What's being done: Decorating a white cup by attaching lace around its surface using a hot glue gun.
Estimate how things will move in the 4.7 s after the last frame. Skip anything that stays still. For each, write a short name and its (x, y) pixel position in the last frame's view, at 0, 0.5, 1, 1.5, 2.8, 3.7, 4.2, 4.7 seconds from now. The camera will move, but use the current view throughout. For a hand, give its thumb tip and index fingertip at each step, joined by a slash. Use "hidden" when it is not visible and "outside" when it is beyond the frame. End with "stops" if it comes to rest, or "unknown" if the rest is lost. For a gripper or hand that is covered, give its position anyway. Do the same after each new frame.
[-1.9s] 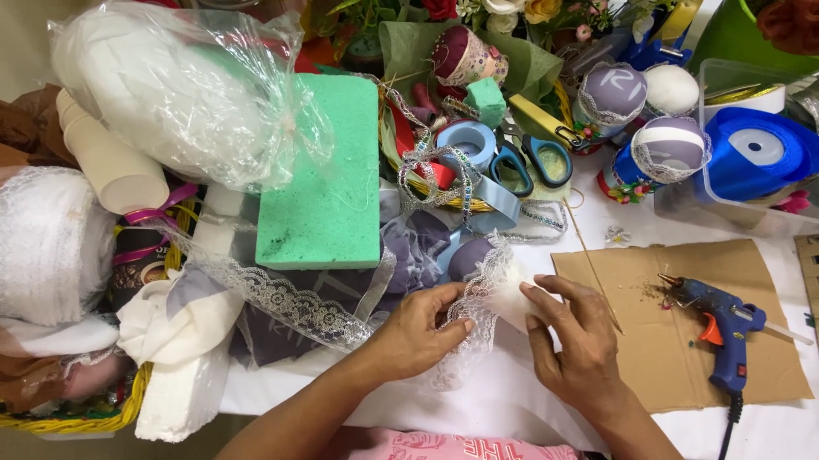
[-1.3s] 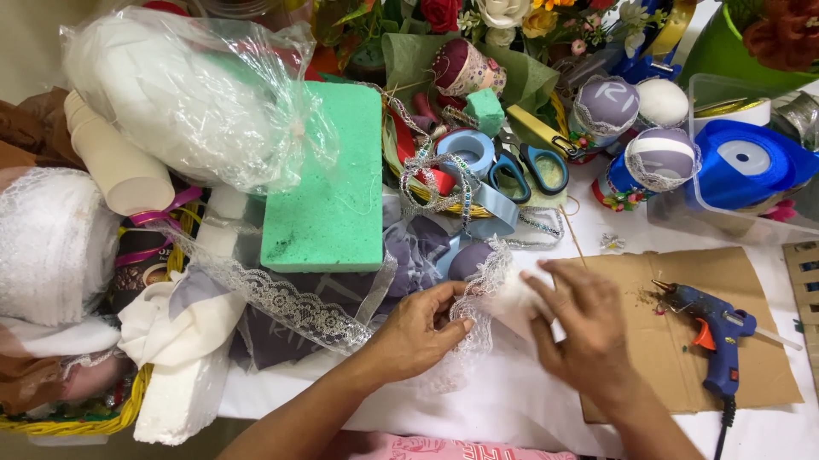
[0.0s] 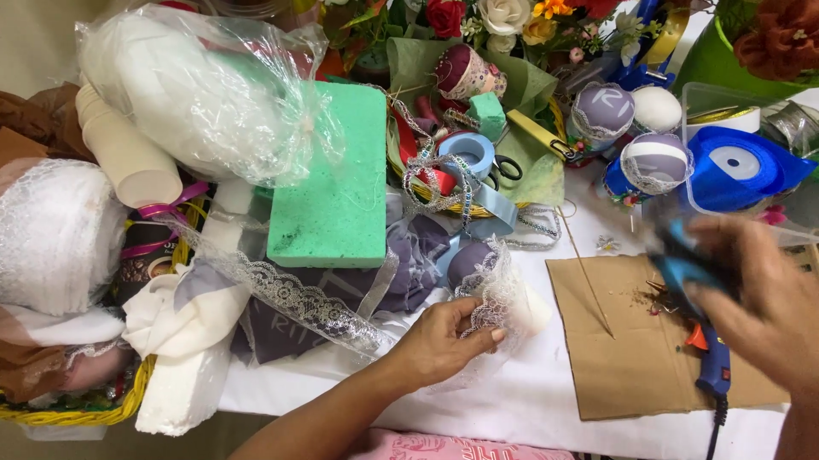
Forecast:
blue-handled scissors: (685, 266) (631, 376) (592, 377) (572, 350) (563, 338) (558, 345) (552, 338) (546, 333)
left hand: (501, 332)/(476, 337) (484, 312)/(478, 314) (503, 319)/(497, 308) (490, 296)/(488, 293) (508, 294)/(482, 281) (504, 291)/(503, 289) (508, 295)/(496, 294) (509, 295)/(504, 296)
right hand: (694, 288)/(694, 229) (630, 411)/(630, 410) (599, 399)/(587, 416) (585, 370)/(560, 380) (570, 356)/(567, 374) (559, 362)/(569, 379) (554, 354)/(560, 374) (544, 346)/(556, 366)

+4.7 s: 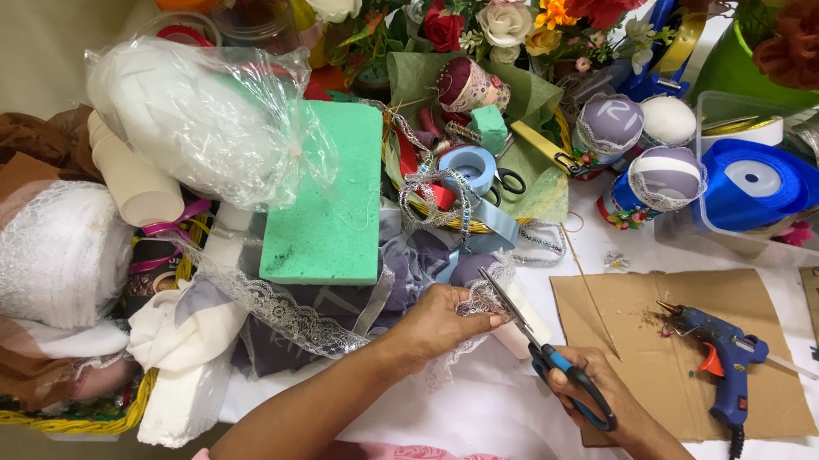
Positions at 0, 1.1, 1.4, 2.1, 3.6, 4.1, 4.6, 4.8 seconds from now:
white cup with purple top and lace trim: (505, 304) (500, 317) (500, 317) (505, 317) (514, 346) (511, 341) (499, 335) (501, 331)
long white lace strip: (287, 317) (197, 295) (177, 297) stops
blue-handled scissors: (548, 355) (568, 182) (527, 162) (535, 171) stops
left hand: (507, 317)/(503, 317) (37, 204)/(18, 211) (403, 329)/(384, 273) (480, 326)/(482, 256) (490, 322)/(487, 313) (496, 316)/(490, 301) (487, 303)/(492, 285) (496, 332)/(499, 313)
right hand: (545, 369)/(559, 390) (551, 198)/(613, 235) (523, 176)/(559, 196) (511, 355)/(534, 284) (523, 369)/(533, 314) (530, 371)/(541, 327) (518, 367)/(510, 341) (519, 364)/(512, 334)

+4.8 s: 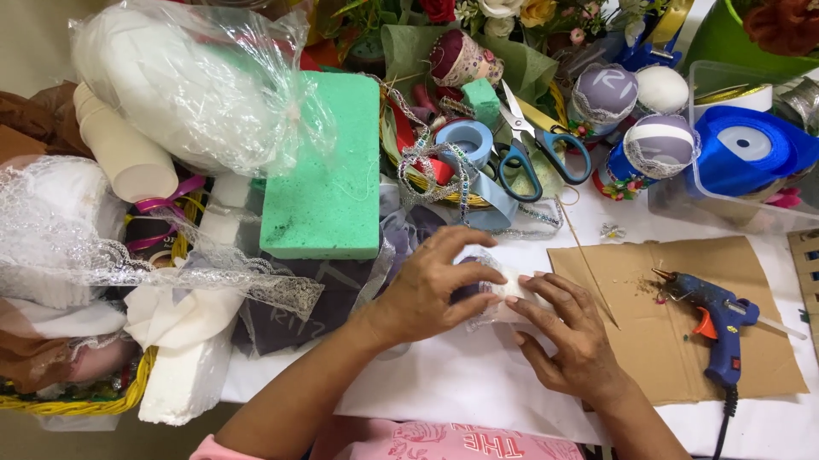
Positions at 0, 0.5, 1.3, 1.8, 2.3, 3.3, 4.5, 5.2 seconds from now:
white cup with purple top and lace trim: (502, 293) (515, 296) (521, 308) (518, 308) (507, 313) (502, 309) (501, 308) (504, 301)
blue hot glue gun: (718, 308) (718, 308) (717, 306) (739, 311) (623, 316) (587, 307) (596, 297) (597, 292)
left hand: (496, 298)/(499, 278) (501, 301)/(497, 286) (482, 316)/(491, 281) (487, 314)/(483, 291) (480, 320)/(486, 306) (477, 316)/(483, 302) (478, 300)/(478, 288) (487, 324)/(493, 285)
right hand: (519, 330)/(511, 300) (521, 324)/(523, 284) (710, 340)/(733, 337) (721, 350)/(731, 332) (617, 341)/(618, 334) (585, 333)/(631, 351) (596, 325)/(612, 342) (593, 321)/(631, 347)

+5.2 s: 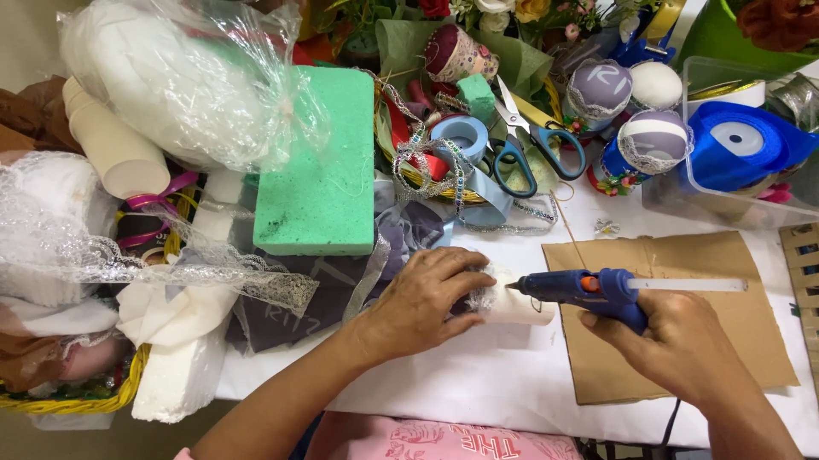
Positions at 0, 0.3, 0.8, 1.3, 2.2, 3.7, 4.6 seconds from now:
blue hot glue gun: (592, 289) (637, 300) (647, 324) (581, 311) (574, 292) (604, 302) (586, 277)
left hand: (484, 321)/(490, 282) (483, 303)/(495, 276) (488, 283)/(490, 273) (487, 265)/(486, 260) (482, 261)/(490, 257) (482, 262)/(492, 259) (464, 285)/(485, 285)
right hand: (589, 318)/(626, 342) (631, 329)/(637, 332) (633, 348)/(639, 343) (575, 331)/(597, 336) (565, 313)/(594, 321) (597, 326)/(609, 316) (582, 309)/(580, 315)

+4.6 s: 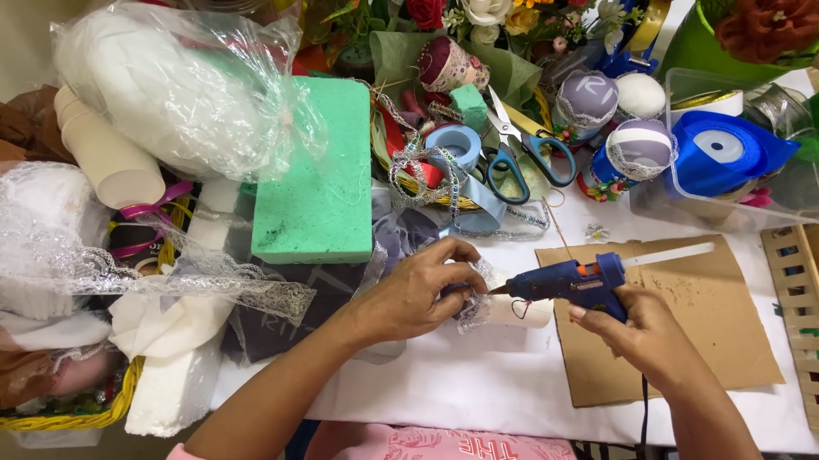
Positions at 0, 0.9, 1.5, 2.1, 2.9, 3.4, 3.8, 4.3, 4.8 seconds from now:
blue hot glue gun: (578, 281) (574, 277) (574, 277) (584, 286) (591, 265) (679, 275) (702, 293) (693, 325) (699, 332)
left hand: (461, 291)/(482, 291) (473, 306)/(475, 297) (470, 303)/(473, 292) (477, 304)/(473, 285) (475, 308)/(473, 290) (479, 309)/(479, 285) (471, 298)/(473, 264) (609, 339)/(599, 304) (641, 348)/(638, 356)
right hand: (576, 313)/(574, 319) (572, 306)/(586, 323) (573, 308)/(598, 330) (583, 315)/(604, 338) (585, 287)/(610, 310) (666, 298)/(672, 285) (696, 317)/(694, 316) (685, 358)/(673, 346) (686, 360)/(674, 355)

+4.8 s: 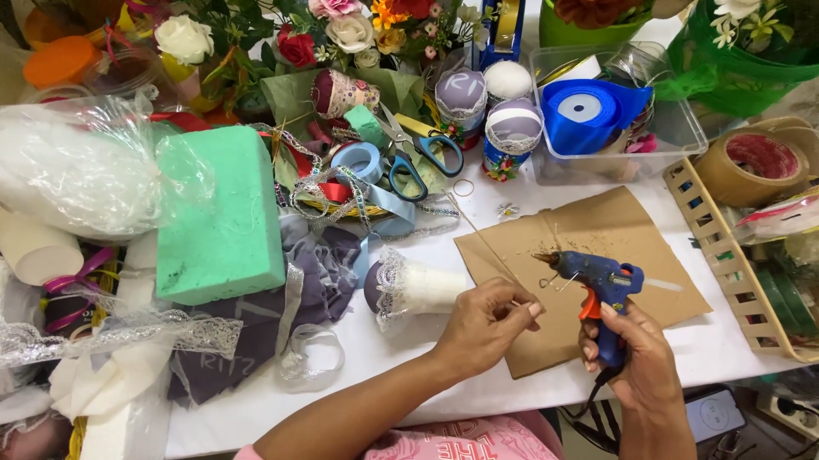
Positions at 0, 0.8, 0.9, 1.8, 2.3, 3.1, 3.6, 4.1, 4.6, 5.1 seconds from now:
white cup with purple top and lace trim: (412, 287) (412, 287) (412, 287) (402, 281) (405, 279) (404, 280) (401, 284) (391, 286) stops
blue hot glue gun: (604, 280) (625, 242) (620, 244) (620, 244) (620, 244) (659, 242) (543, 300) (485, 301) stops
left hand: (538, 305)/(540, 314) outside/(166, 433) outside/(207, 421) (376, 312)/(350, 234) (389, 293)/(390, 229) (387, 293)/(390, 236) (384, 300)/(387, 239) (382, 306)/(387, 237) (382, 301)/(388, 238) (382, 298)/(389, 238)
right hand: (603, 309)/(594, 308) (645, 259)/(661, 256) (589, 267)/(597, 257) (426, 314)/(442, 267) (608, 263)/(628, 253) (654, 278)/(654, 264) (532, 330)/(534, 312) (488, 323)/(492, 330) (486, 324)/(491, 331) (486, 321)/(491, 321)

